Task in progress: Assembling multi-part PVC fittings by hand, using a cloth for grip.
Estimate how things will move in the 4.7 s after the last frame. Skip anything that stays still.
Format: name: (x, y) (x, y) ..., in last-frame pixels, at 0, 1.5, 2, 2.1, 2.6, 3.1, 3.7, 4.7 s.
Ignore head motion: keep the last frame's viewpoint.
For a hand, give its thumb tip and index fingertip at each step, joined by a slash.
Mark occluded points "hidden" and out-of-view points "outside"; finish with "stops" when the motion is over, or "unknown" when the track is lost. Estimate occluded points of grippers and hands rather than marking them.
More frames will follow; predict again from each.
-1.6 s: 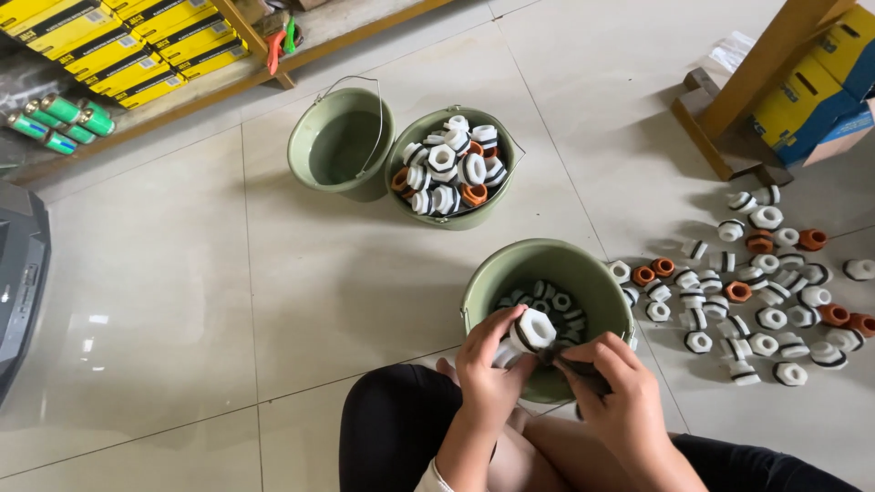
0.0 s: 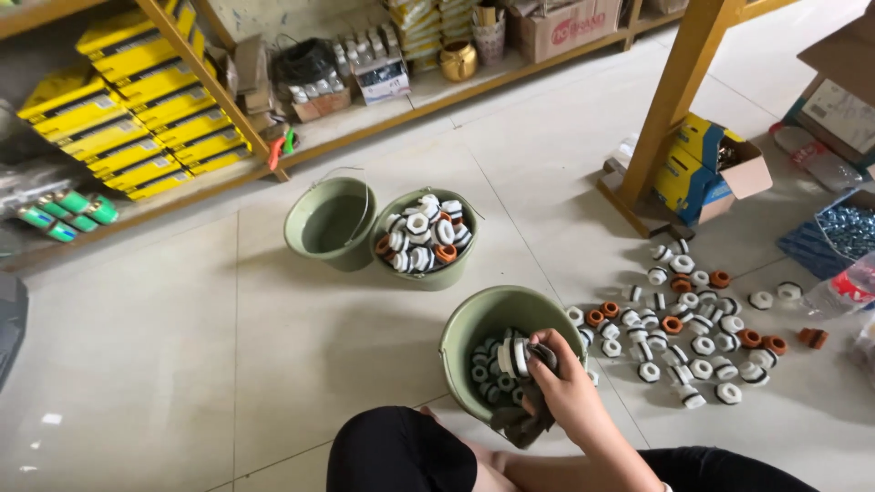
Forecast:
dark grey-brown cloth: (528, 410) (560, 350) (564, 360) (533, 360) (560, 364) (543, 361) (543, 356) (531, 382)
white PVC fitting with black gasket: (515, 355) (514, 331) (523, 343) (515, 350) (472, 295) (460, 204) stops
white PVC fitting with black gasket: hidden hidden hidden hidden hidden hidden (483, 277) (512, 342)
right hand: (531, 356)/(531, 351) (542, 341)/(545, 333) (546, 341)/(547, 336) (525, 360)/(524, 351) (569, 321)/(568, 328) (539, 337)/(539, 343) (551, 338)/(550, 334) (528, 359)/(519, 362)

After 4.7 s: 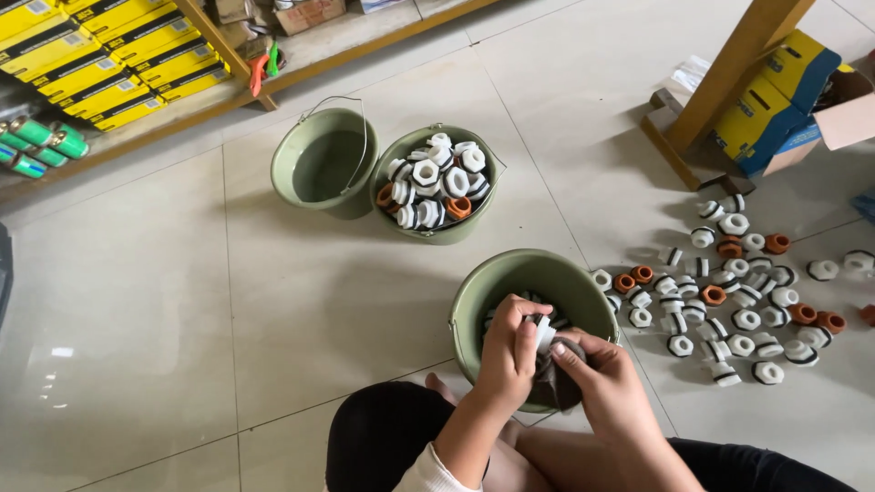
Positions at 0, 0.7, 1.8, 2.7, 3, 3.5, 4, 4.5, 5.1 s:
dark grey-brown cloth: (558, 374) (596, 364) (607, 372) (619, 363) (618, 355) (599, 348) (616, 354) (599, 360) (587, 354)
white PVC fitting with black gasket: (541, 335) (564, 335) (577, 337) (570, 336) (576, 348) (550, 321) (580, 354) (547, 328) (556, 342)
left hand: (527, 323)/(545, 310) (573, 358)/(558, 302) (587, 365)/(577, 307) (587, 364)/(569, 317) (592, 377)/(578, 329) (572, 354)/(557, 296) (588, 375)/(587, 328) (569, 348)/(551, 309) (569, 361)/(562, 312)
right hand: (556, 347)/(544, 349) (589, 360)/(596, 352) (640, 329)/(631, 332) (638, 331)/(639, 335) (602, 339)/(612, 341) (596, 343)/(604, 341) (615, 337)/(622, 342) (585, 352)/(595, 348) (590, 353)/(586, 341)

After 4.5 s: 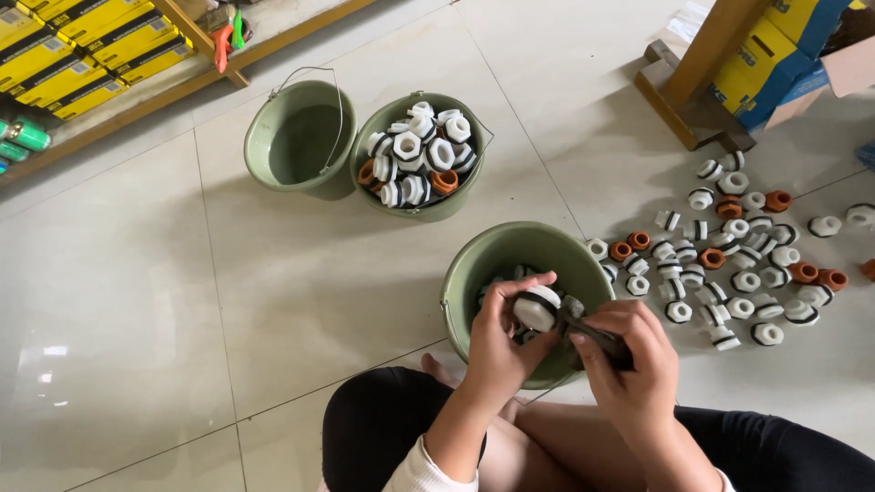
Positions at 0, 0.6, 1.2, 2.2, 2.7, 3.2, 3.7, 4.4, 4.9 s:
dark grey-brown cloth: (593, 339) (580, 333) (557, 389) (590, 348) (596, 337) (602, 350) (586, 344) (579, 342) (621, 339)
white PVC fitting with black gasket: (537, 307) (548, 322) (554, 319) (565, 330) (555, 313) (574, 325) (414, 192) (406, 166) (409, 168)
left hand: (561, 327)/(540, 287) (561, 341)/(552, 290) (548, 319)/(563, 299) (581, 351)/(572, 303) (565, 330)/(548, 279) (580, 345)/(568, 288) (432, 204)/(411, 176) (415, 180)/(408, 152) (507, 213)/(494, 184)
right hand: (578, 332)/(589, 327) (583, 332)/(579, 320) (572, 333)/(544, 317) (592, 319)/(603, 320) (577, 332)/(592, 326) (634, 288)/(634, 302) (620, 288)/(619, 304) (603, 298)/(601, 306) (660, 285)/(664, 300)

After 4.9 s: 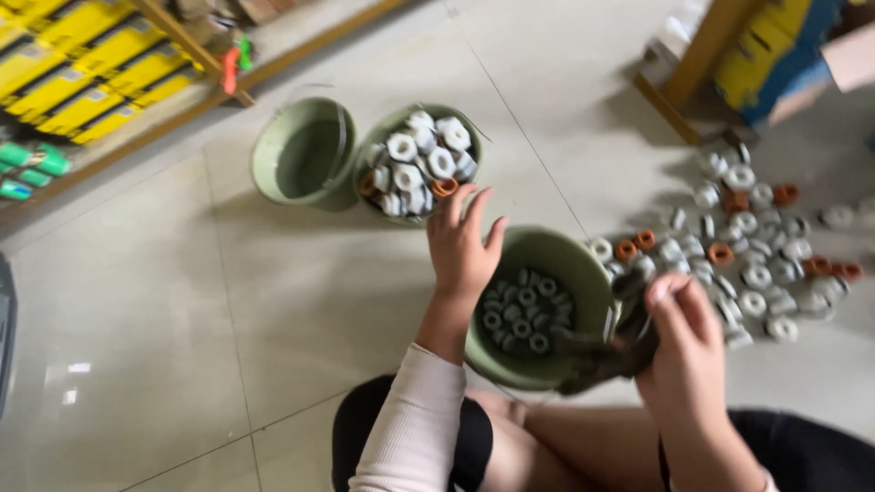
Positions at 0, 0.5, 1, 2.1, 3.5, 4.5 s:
dark grey-brown cloth: (618, 342) (720, 328) (703, 334) (584, 349) (607, 346) (603, 351)
small white PVC fitting with black gasket: hidden hidden hidden (552, 295) (573, 318) (576, 308)
left hand: (504, 219)/(490, 191) (644, 363)/(645, 353) (676, 391)/(671, 390) (555, 310)/(553, 279) (580, 336)/(577, 296) (580, 326)/(582, 291)
right hand: (655, 287)/(659, 301) (774, 281)/(772, 292) (758, 289)/(758, 300) (574, 329)/(570, 312) (608, 321)/(607, 315) (606, 310)/(603, 303)

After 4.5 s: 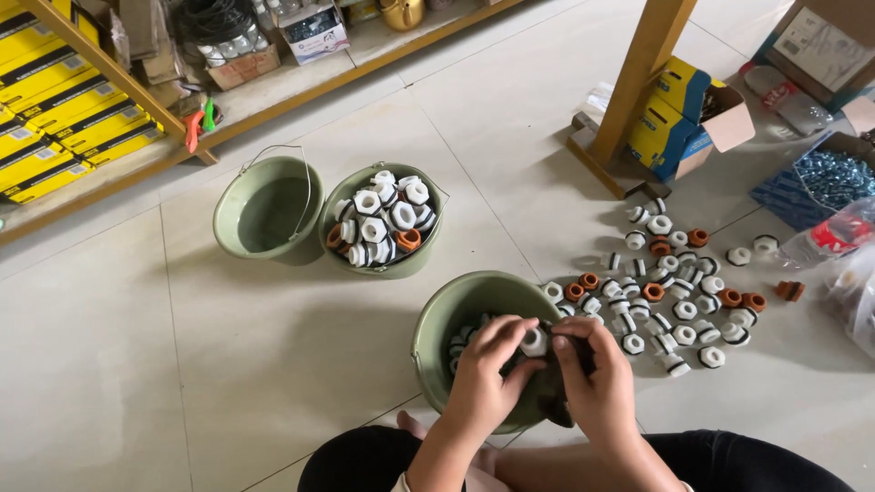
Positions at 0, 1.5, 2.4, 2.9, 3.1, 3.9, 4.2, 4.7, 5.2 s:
dark grey-brown cloth: (561, 380) (553, 383) (557, 394) (554, 377) (558, 372) (559, 391) (570, 380) (573, 387) (600, 355)
small white PVC fitting with black gasket: (533, 342) (543, 341) (546, 352) (522, 324) (528, 337) (531, 344) (538, 361) (543, 353) hidden
left hand: (538, 358)/(537, 325) (545, 357)/(539, 325) (558, 368)/(547, 327) (522, 342)/(513, 309) (523, 350)/(525, 311) (532, 359)/(525, 331) (534, 362)/(539, 345) (534, 363)/(539, 351) (537, 375)/(527, 333)
right hand: (560, 342)/(556, 336) (568, 330)/(563, 335) (569, 333)/(564, 337) (569, 341)/(567, 330) (559, 347)/(556, 332) (560, 346)/(557, 342) (555, 353)/(558, 353) (557, 355)/(561, 357) (592, 342)/(591, 334)

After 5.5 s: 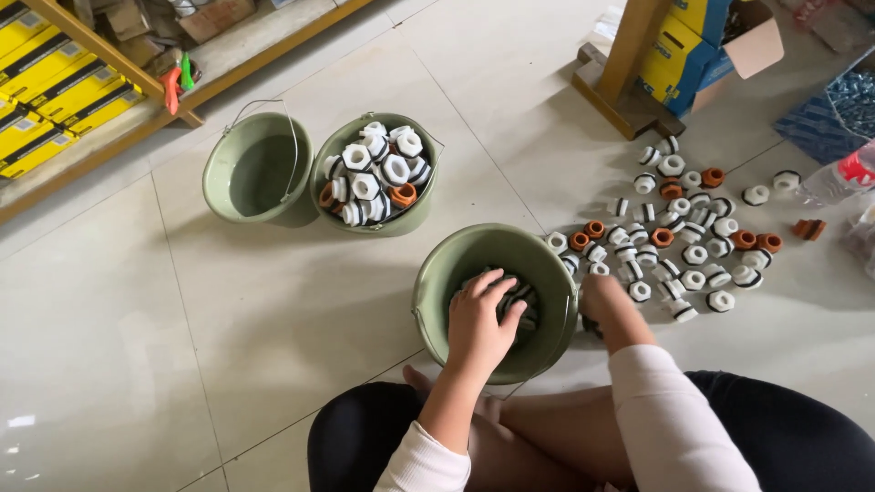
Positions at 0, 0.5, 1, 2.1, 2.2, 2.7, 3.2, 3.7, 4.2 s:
dark grey-brown cloth: (589, 320) (581, 353) (571, 331) (582, 321) (580, 328) (568, 342) (562, 310) (512, 282) (545, 323)
small white PVC fitting with black gasket: hidden (532, 302) (537, 320) (554, 320) (554, 314) (540, 294) (511, 290) (514, 300) (542, 320)
left hand: (523, 304)/(514, 282) (540, 326)/(531, 279) (554, 345)/(537, 294) (567, 336)/(544, 308) (562, 335)/(538, 299) (532, 311)/(532, 271) (510, 300)/(513, 265) (513, 297)/(529, 284) (557, 324)/(558, 334)
right hand: (582, 292)/(590, 277) (549, 315)/(537, 305) (552, 308)/(553, 305) (572, 288)/(575, 289) (584, 283)/(586, 283) (574, 286)/(574, 284) (579, 292)/(583, 276) (537, 319)/(525, 272) (570, 329)/(530, 279)

